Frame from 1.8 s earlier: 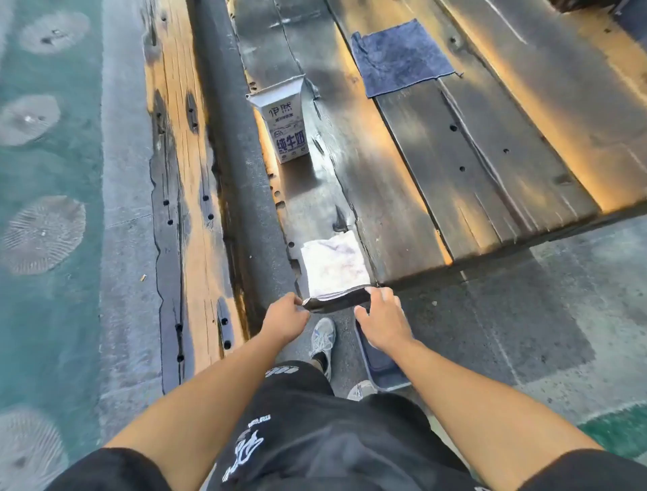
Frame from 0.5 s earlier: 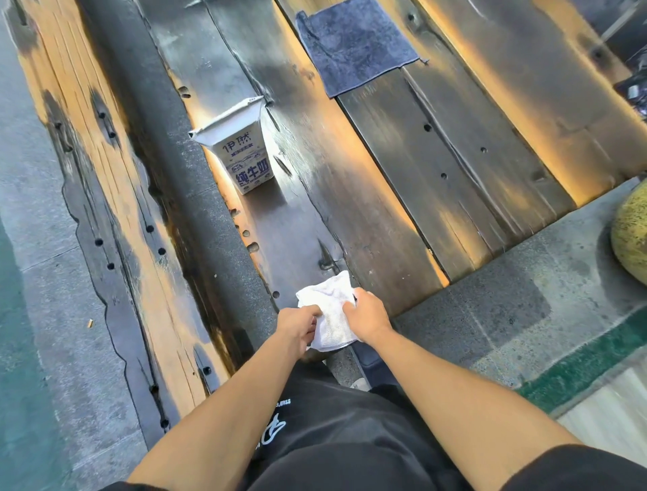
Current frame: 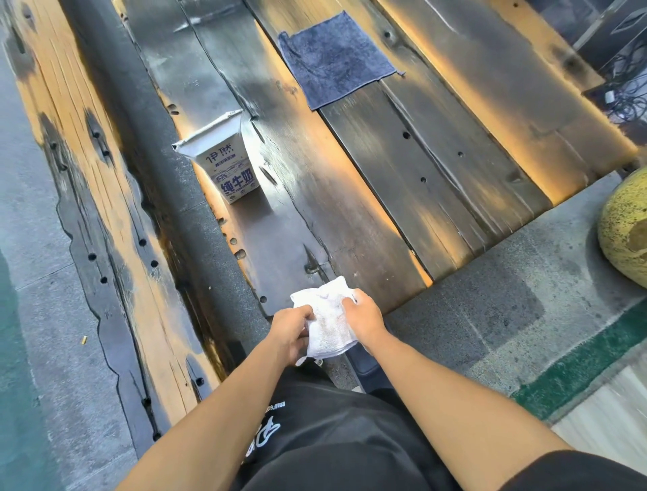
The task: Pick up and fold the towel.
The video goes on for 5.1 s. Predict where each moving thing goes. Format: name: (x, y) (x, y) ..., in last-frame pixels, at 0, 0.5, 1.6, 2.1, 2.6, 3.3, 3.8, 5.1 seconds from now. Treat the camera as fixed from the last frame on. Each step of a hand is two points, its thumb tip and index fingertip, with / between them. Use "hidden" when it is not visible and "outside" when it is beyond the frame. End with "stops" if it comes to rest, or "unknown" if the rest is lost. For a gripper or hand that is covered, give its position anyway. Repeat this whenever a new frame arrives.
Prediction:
white towel: (327, 318) (347, 348) (397, 422) (392, 475) outside outside outside (421, 404)
left hand: (312, 324)/(313, 317) (331, 340)/(336, 334) (378, 397)/(379, 399) (385, 460)/(388, 469) outside outside outside (417, 407)/(418, 397)
right hand: (348, 300)/(344, 301) (366, 318)/(364, 319) (425, 411)/(418, 397) (409, 471)/(400, 451) outside outside outside (433, 397)/(431, 397)

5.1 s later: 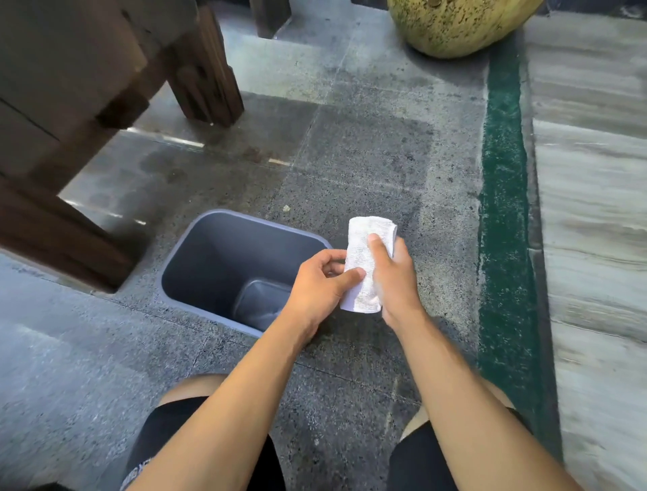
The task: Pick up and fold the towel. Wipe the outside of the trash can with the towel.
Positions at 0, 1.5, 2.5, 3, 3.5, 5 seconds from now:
white towel: (366, 263) (388, 278) (355, 266) (321, 249) (319, 252) (374, 287)
gray plastic trash can: (243, 273) (252, 281) (308, 291) (301, 282) stops
left hand: (364, 274)/(356, 261) (324, 286)/(318, 299) (300, 247)/(294, 261) (300, 225)/(295, 260) (294, 227)/(282, 257) (260, 221)/(255, 249)
right hand: (375, 239)/(373, 242) (387, 247)/(386, 252) (363, 234)/(358, 236) (325, 222)/(326, 233) (328, 231)/(332, 237) (382, 270)/(383, 278)

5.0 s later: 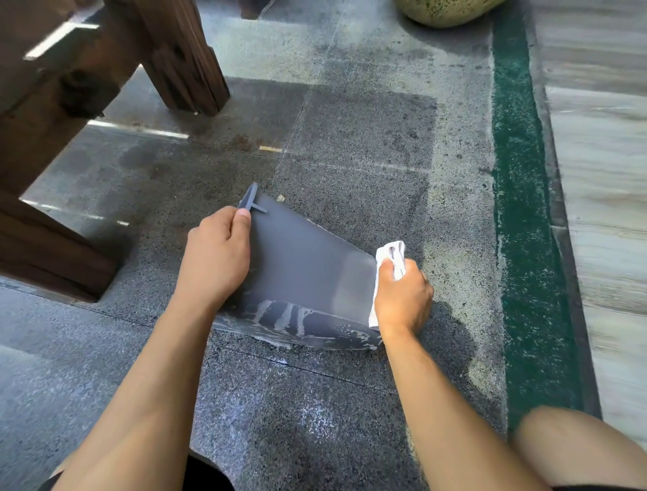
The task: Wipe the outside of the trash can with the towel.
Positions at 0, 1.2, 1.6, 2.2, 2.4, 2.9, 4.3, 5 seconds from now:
white towel: (384, 278) (402, 260) (403, 231) (362, 246) (329, 255) (308, 252) (352, 264) (414, 274)
gray plastic trash can: (298, 275) (306, 286) (304, 286) (330, 288) (339, 294) (348, 295) (324, 287) (327, 285)
left hand: (241, 205)/(237, 240) (259, 203)/(271, 225) (274, 210)/(276, 228) (295, 224)/(322, 239) (307, 236)/(326, 239) (286, 228)/(323, 239) (273, 256)/(281, 258) (274, 256)/(280, 262)
right hand: (392, 259)/(393, 268) (406, 238)/(403, 244) (404, 205)/(407, 221) (359, 214)/(363, 226) (323, 226)/(332, 233) (302, 244)/(315, 243) (348, 247)/(358, 258) (419, 262)/(425, 265)

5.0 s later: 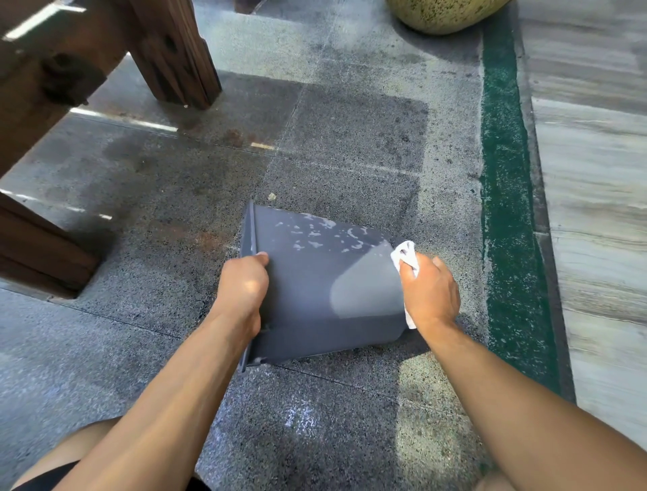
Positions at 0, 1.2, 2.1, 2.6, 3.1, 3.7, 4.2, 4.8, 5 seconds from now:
white towel: (405, 275) (386, 259) (312, 270) (295, 270) (303, 267) (328, 261) (353, 256) (380, 256) (401, 282)
gray plastic trash can: (319, 285) (330, 288) (336, 332) (329, 332) (325, 328) (322, 321) (318, 318) (321, 316) (324, 315)
left hand: (267, 255)/(272, 261) (286, 234)/(302, 247) (291, 233)/(328, 255) (291, 236)/(317, 260) (302, 281)/(305, 279) (294, 271)/(292, 272) (285, 278)/(279, 276) (261, 289)/(262, 279) (263, 290)/(264, 280)
right hand: (410, 264)/(416, 268) (386, 236)/(385, 241) (314, 240)/(313, 248) (292, 256)/(295, 243) (304, 250)/(305, 233) (330, 245)/(332, 236) (356, 240)/(362, 243) (382, 242)/(388, 243) (405, 274)/(409, 277)

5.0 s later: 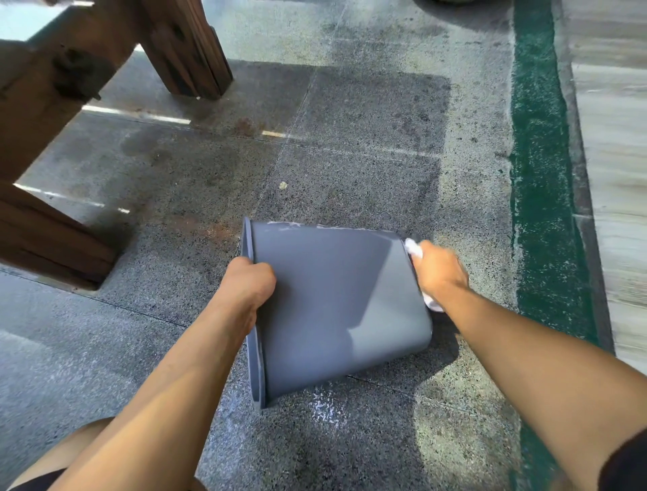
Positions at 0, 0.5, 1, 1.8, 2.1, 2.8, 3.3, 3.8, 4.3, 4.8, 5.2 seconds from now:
white towel: (419, 271) (439, 272) (427, 251) (348, 238) (319, 250) (336, 233) (358, 233) (402, 240) (428, 247) (471, 290) (464, 241)
gray plastic trash can: (332, 306) (334, 312) (338, 324) (330, 309) (321, 303) (316, 292) (311, 283) (317, 278) (321, 277) (333, 290) (342, 293)
left hand: (267, 280)/(268, 269) (291, 252)/(300, 257) (277, 214)/(311, 236) (300, 186)/(334, 225) (290, 189)/(351, 221) (279, 188)/(339, 218) (306, 242)/(319, 250) (302, 248)/(314, 247) (303, 252)/(312, 255) (300, 236)/(326, 242) (291, 197)/(318, 222)
right hand: (423, 262)/(427, 266) (440, 249)/(443, 253) (425, 224)/(427, 235) (359, 180)/(349, 195) (318, 198)/(320, 210) (332, 206)/(341, 222) (355, 208)/(365, 218) (404, 218)/(408, 228) (432, 226)/(436, 236) (461, 258)/(471, 269) (467, 207)/(472, 230)

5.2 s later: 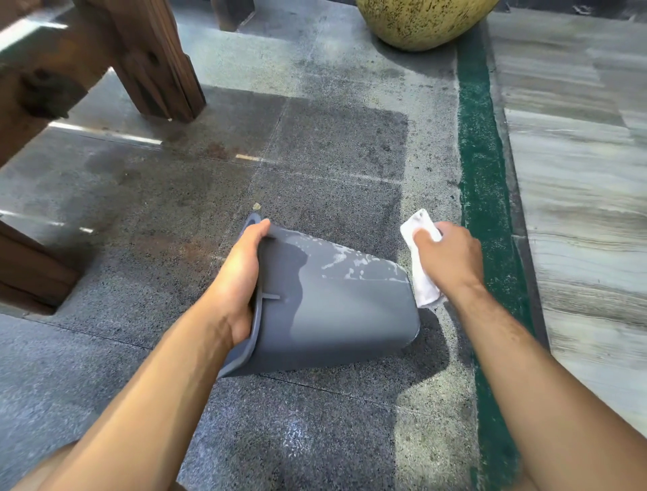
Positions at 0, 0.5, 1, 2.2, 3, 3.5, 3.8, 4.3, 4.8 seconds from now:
white towel: (422, 258) (361, 253) (322, 267) (300, 256) (330, 275) (367, 278) (390, 281) (410, 288) (442, 299)
gray plastic trash can: (318, 306) (318, 316) (309, 326) (309, 315) (330, 322) (330, 323) (335, 322) (327, 325) (316, 307)
left hand: (272, 220)/(297, 242) (277, 216)/(314, 251) (272, 217)/(319, 235) (271, 219)/(309, 242) (272, 235)/(291, 268) (276, 234)/(287, 268) (274, 237)/(288, 268) (259, 234)/(271, 265) (248, 222)/(265, 258)
right hand: (423, 229)/(428, 249) (363, 204)/(366, 232) (324, 233)/(327, 255) (297, 224)/(311, 215) (337, 240)/(334, 232) (372, 246)/(370, 248) (397, 250)/(396, 253) (412, 260)/(413, 258) (445, 274)/(450, 268)

